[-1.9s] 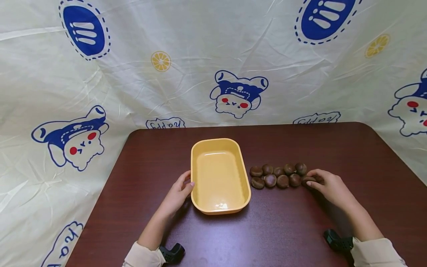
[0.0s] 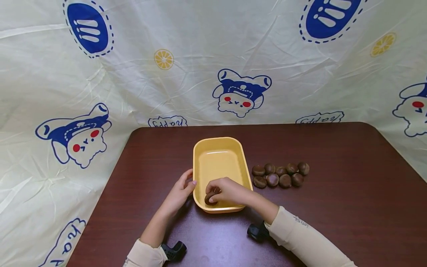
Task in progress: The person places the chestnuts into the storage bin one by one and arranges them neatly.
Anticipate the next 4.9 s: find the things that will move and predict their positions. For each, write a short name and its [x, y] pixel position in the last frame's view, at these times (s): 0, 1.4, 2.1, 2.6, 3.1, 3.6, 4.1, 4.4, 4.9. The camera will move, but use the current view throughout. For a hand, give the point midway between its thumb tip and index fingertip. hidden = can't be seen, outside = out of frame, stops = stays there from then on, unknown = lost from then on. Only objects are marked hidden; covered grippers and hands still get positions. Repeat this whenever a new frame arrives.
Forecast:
brown chestnut: [298, 179] [298, 179] [298, 179] [297, 180] [298, 179] [286, 167] [254, 159] [233, 166] [211, 180]
right hand: [216, 197] [237, 175] [298, 168] [300, 176] [299, 176] [288, 166] [258, 159] [236, 166] [215, 180]

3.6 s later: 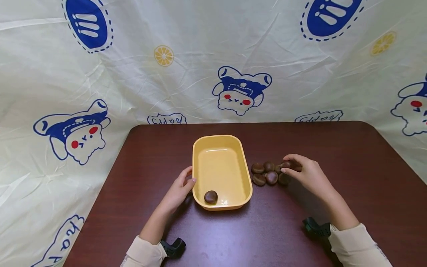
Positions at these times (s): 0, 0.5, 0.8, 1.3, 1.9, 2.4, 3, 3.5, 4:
brown chestnut: [286, 165] [254, 157] [233, 164] [211, 177] [207, 185] [204, 184] stops
right hand: [287, 164] [257, 157] [236, 164] [214, 178] [212, 185] [210, 181] [222, 167] [253, 163] [282, 167]

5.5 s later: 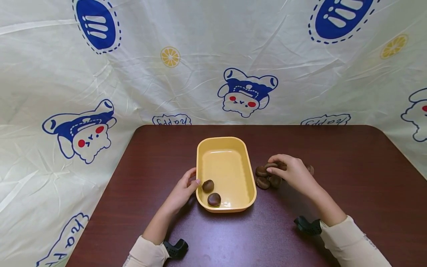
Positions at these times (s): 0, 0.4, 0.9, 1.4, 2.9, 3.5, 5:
brown chestnut: [271, 167] [251, 167] [226, 172] [213, 172] [207, 175] stops
right hand: [274, 166] [254, 166] [229, 171] [218, 169] [219, 161] [253, 151] [279, 179]

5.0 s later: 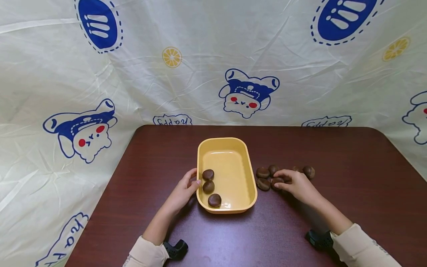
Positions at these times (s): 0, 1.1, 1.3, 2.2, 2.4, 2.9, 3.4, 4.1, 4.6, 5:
brown chestnut: [277, 182] [249, 161] [242, 160] [217, 161] [214, 164] [210, 169] stops
right hand: [280, 180] [253, 159] [246, 158] [222, 159] [220, 161] [218, 165] [218, 163] [235, 155] [261, 161] [267, 174]

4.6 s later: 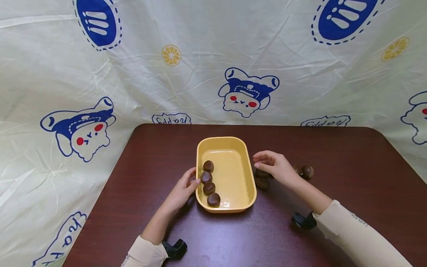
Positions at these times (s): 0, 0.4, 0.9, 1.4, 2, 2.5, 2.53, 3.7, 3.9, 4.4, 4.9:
brown chestnut: [262, 183] [262, 183] [260, 182] [262, 175] [249, 160] [232, 153] [231, 153] [212, 155] [212, 155] [208, 157] [208, 157]
right hand: [260, 161] [267, 174] [266, 181] [267, 173] [254, 159] [237, 153] [236, 152] [219, 153] [218, 154] [220, 155] [223, 152]

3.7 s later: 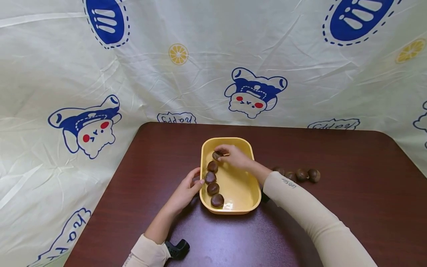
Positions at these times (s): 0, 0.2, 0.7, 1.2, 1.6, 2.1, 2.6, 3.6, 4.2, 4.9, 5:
brown chestnut: [314, 176] [314, 176] [314, 176] [314, 176] [314, 176] [314, 176] [314, 176] [317, 175] [293, 162] [248, 171] [241, 175]
right hand: [224, 154] [223, 155] [225, 156] [228, 152] [241, 149] [271, 145] [305, 156] [318, 171] [296, 159] [252, 170] [246, 174]

